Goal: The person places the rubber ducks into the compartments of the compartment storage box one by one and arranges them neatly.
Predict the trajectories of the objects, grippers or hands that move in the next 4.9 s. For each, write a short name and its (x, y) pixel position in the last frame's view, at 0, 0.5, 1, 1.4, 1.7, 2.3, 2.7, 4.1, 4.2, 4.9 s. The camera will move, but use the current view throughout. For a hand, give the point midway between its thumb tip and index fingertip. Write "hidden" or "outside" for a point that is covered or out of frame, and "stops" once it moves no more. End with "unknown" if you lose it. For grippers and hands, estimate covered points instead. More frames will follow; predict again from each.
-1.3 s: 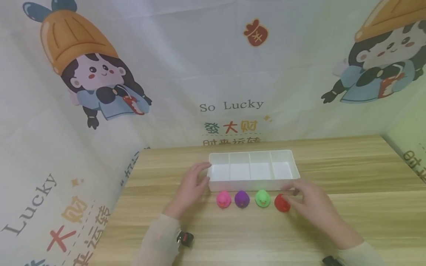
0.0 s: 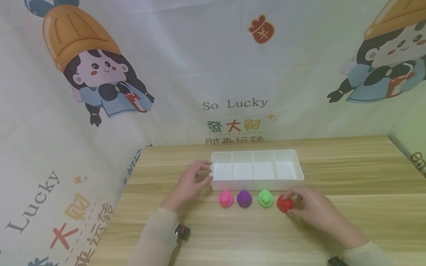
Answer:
red rubber duck: (285, 203) (284, 202) (284, 199) (282, 194) (277, 190) (268, 183) (261, 179) (243, 170) (242, 170) (235, 168)
right hand: (276, 201) (275, 200) (274, 196) (271, 190) (268, 187) (259, 182) (253, 178) (236, 168) (234, 168) (227, 167)

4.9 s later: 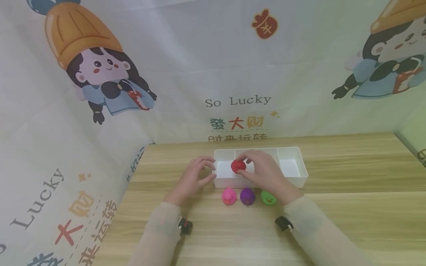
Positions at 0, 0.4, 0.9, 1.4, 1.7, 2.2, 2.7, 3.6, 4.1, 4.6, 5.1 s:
red rubber duck: (238, 166) (234, 165) (230, 163) (226, 163) (226, 165) (226, 168) stops
right hand: (230, 164) (226, 163) (222, 161) (218, 161) (217, 163) (217, 165) (219, 166) (217, 166) (219, 163) (221, 164) (229, 165)

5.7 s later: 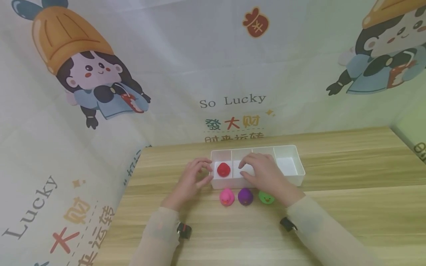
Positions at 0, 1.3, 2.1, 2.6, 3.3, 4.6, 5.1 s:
right hand: (234, 168) (245, 173) (252, 177) (255, 178) (257, 183) (257, 192) (258, 192)

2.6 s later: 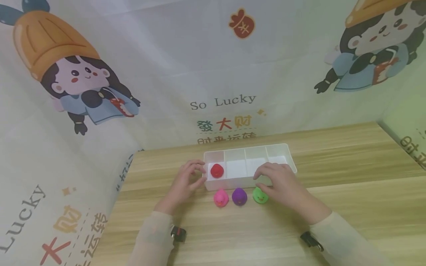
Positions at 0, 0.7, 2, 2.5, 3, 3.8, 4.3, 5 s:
green rubber duck: (260, 195) (260, 195) (260, 195) (260, 195) (260, 195) (261, 195) (259, 192) (255, 187)
right hand: (248, 178) (250, 183) (250, 192) (251, 192) (251, 192) (251, 193) (250, 190) (247, 185)

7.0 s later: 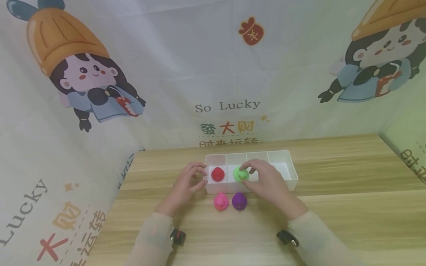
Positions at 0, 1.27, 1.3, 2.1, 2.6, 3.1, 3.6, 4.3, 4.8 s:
right hand: (234, 172) (229, 169) (229, 169) (229, 168) (231, 170) (227, 167) (230, 163) (233, 169) (232, 175)

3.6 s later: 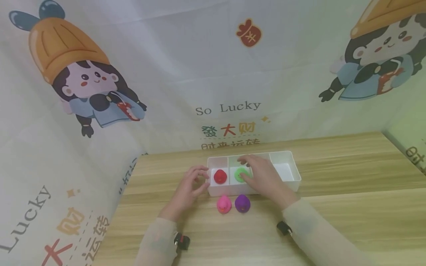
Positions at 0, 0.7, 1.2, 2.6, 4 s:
right hand: (232, 165) (235, 170) (234, 177) (234, 197) (234, 200)

